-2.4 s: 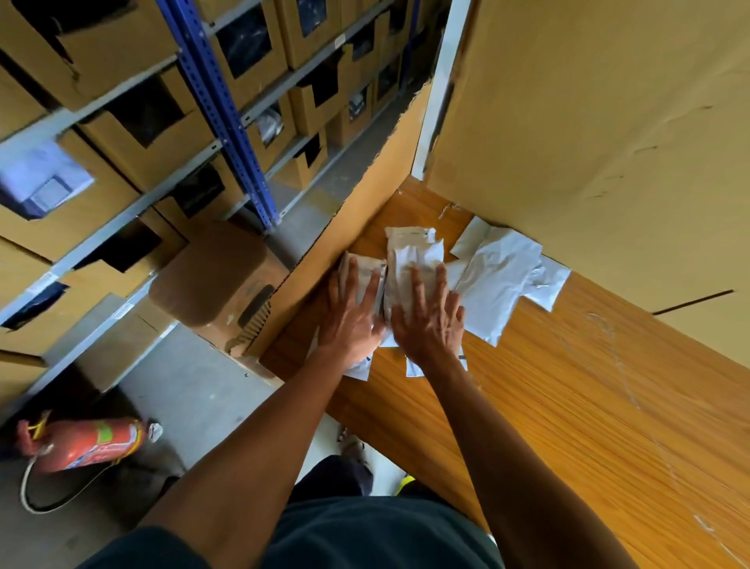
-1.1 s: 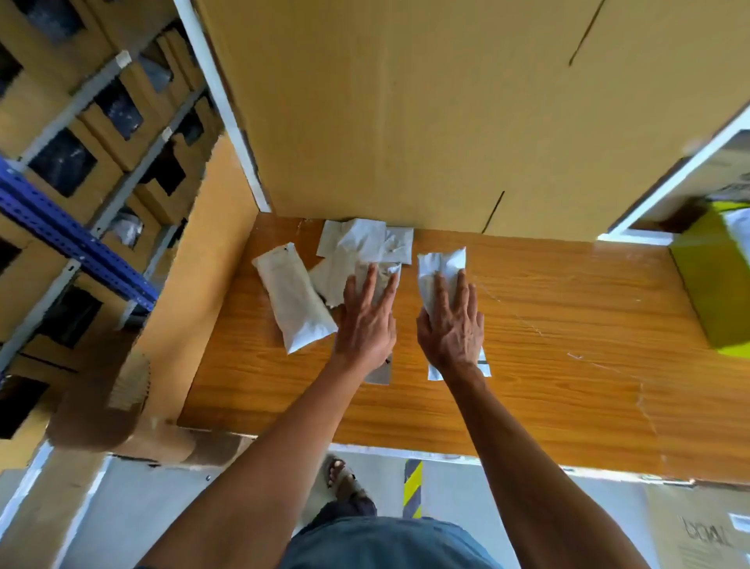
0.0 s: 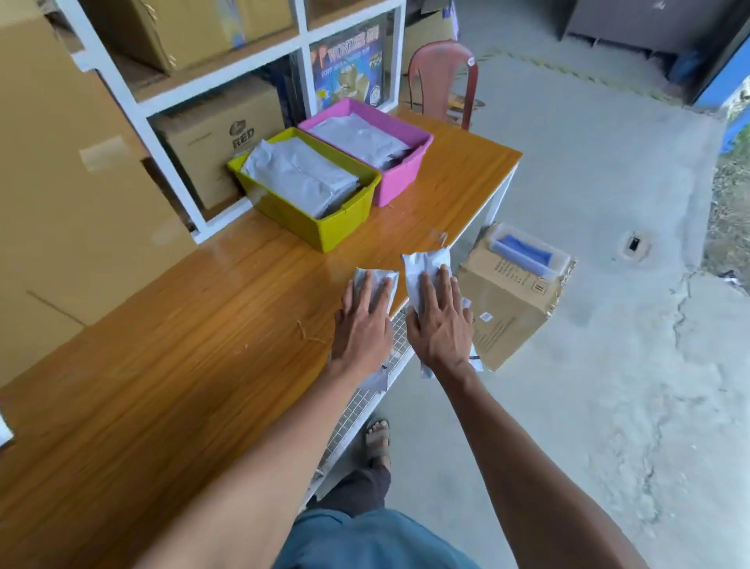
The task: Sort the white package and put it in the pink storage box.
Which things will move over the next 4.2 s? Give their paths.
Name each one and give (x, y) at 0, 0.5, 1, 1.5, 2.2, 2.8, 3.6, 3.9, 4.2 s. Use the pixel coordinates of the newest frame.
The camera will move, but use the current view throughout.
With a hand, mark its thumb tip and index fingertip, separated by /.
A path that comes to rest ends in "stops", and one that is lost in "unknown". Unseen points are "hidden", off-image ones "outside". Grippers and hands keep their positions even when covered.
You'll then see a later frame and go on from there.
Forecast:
white package: (373, 326) (415, 220) (397, 153) (364, 133) (350, 141) (347, 147) (347, 155) stops
white package: (436, 310) (466, 211) (436, 138) (399, 114) (375, 119) (372, 126) (370, 137) stops
left hand: (385, 321)/(386, 282) (426, 211)/(423, 180) (406, 138)/(392, 122) (371, 115)/(351, 102) (352, 118)/(331, 113) (353, 122)/(331, 115) (353, 133)/(332, 125) stops
right hand: (412, 314)/(426, 282) (447, 211)/(460, 185) (417, 136)/(425, 115) (381, 118)/(377, 97) (358, 126)/(350, 108) (355, 125)/(344, 110) (353, 138)/(344, 123) stops

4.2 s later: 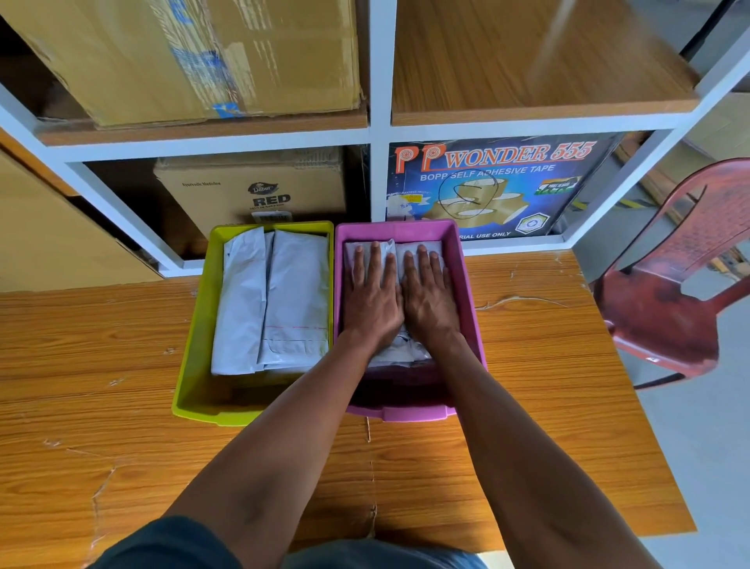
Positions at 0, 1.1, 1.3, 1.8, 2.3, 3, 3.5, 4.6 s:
left hand: (396, 287)/(388, 254) (110, 403)/(105, 379) outside outside outside outside outside outside
right hand: (404, 286)/(414, 255) (168, 377)/(168, 354) (66, 439)/(58, 417) outside outside outside outside outside

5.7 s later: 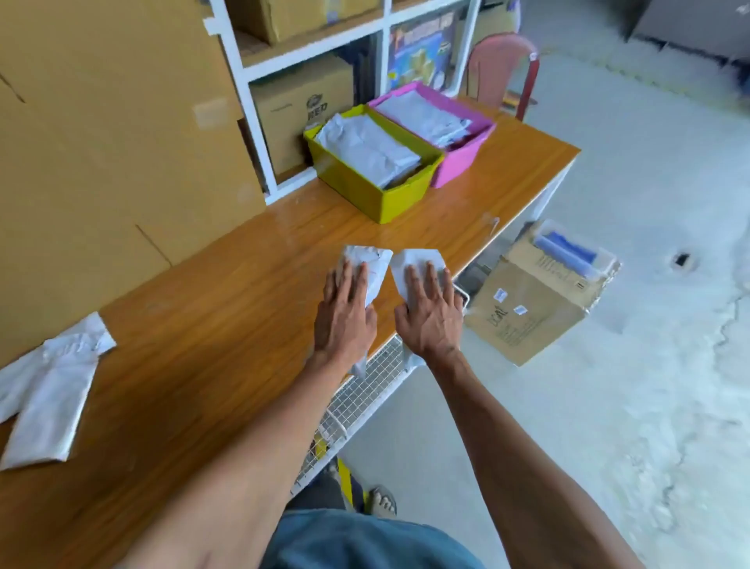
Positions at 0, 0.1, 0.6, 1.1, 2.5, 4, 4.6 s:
white package: (357, 305) (383, 299) (460, 242) (479, 142) (422, 110) (413, 131) (412, 132)
white package: (422, 305) (447, 302) (515, 257) (526, 156) (440, 107) (430, 125) (430, 124)
left hand: (372, 314)/(362, 269) (397, 306)/(391, 262) (472, 245)/(472, 208) (489, 144)/(484, 110) (426, 87)/(404, 85) (417, 119)/(399, 106) (417, 119)/(400, 107)
right hand: (402, 307)/(413, 274) (429, 301)/(441, 269) (500, 245)/(516, 223) (515, 142)/(526, 122) (431, 89)/(418, 85) (416, 124)/(409, 109) (418, 122)/(409, 108)

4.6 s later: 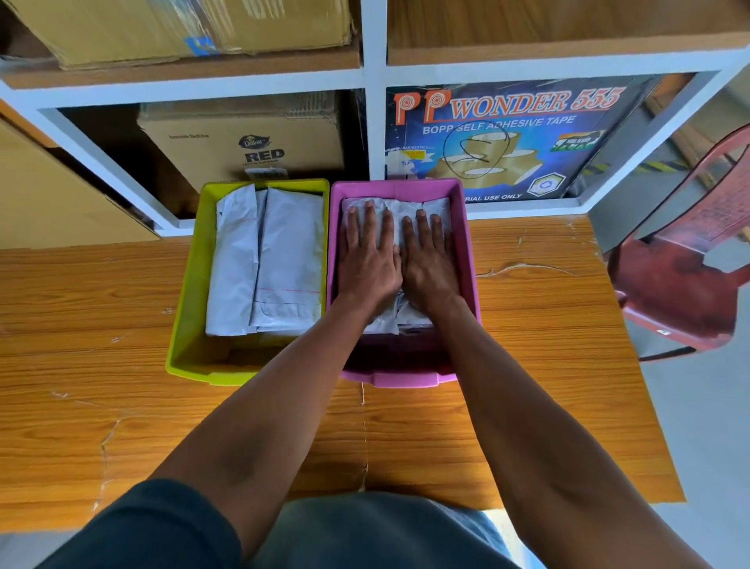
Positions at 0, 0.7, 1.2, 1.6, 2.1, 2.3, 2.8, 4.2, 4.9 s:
white package: (423, 263) (443, 256) stops
left hand: (394, 249)/(384, 213) (298, 272)/(297, 254) (87, 410)/(83, 389) outside outside outside outside outside outside
right hand: (402, 249)/(412, 217) (353, 263)/(357, 253) (127, 387)/(139, 368) outside outside outside outside outside outside

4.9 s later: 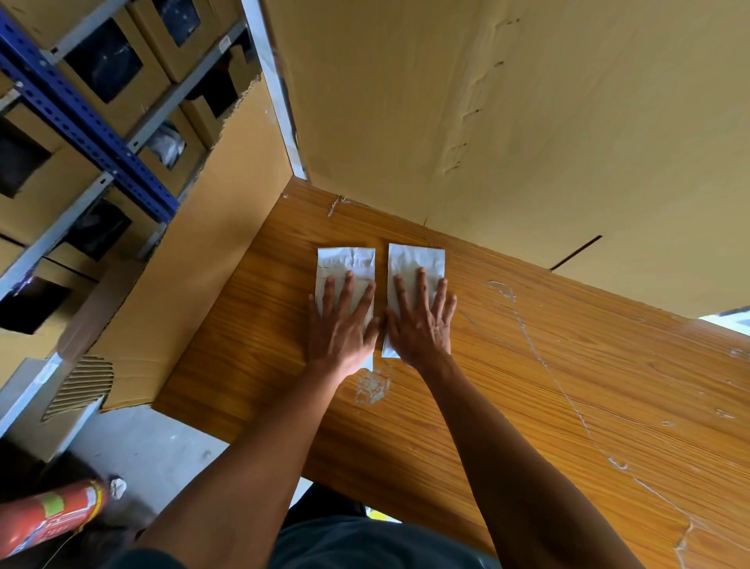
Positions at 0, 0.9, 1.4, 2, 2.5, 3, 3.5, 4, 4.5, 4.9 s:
white package: (345, 305) (351, 311) (369, 303) (526, 317) outside outside outside outside outside outside
white package: (415, 300) (426, 308) (452, 306) (632, 351) outside outside outside outside outside outside
left hand: (379, 316)/(368, 279) (366, 330)/(372, 297) (380, 319)/(391, 289) (539, 349)/(567, 313) outside outside outside outside outside outside
right hand: (386, 314)/(402, 277) (412, 327)/(416, 295) (439, 328)/(443, 298) (608, 370)/(632, 333) outside outside outside outside outside outside

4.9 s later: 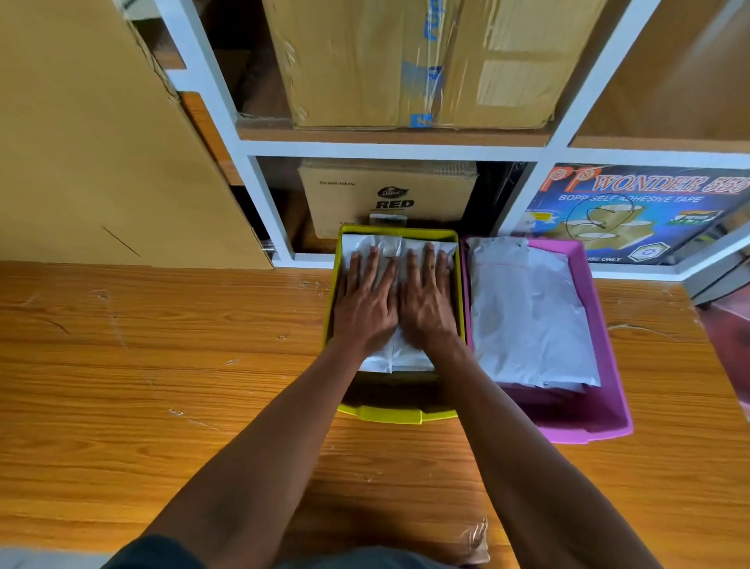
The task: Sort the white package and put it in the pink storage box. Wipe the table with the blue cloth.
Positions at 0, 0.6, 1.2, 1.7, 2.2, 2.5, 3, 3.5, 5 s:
left hand: (394, 289)/(390, 257) (395, 292)/(390, 262) (396, 295)/(390, 265) (400, 298)/(387, 271) (418, 372)/(410, 342) (419, 460)/(420, 426) outside outside outside
right hand: (402, 286)/(414, 252) (402, 291)/(407, 259) (401, 294)/(407, 263) (421, 308)/(420, 281) (461, 380)/(456, 352) (469, 471)/(471, 441) outside outside outside

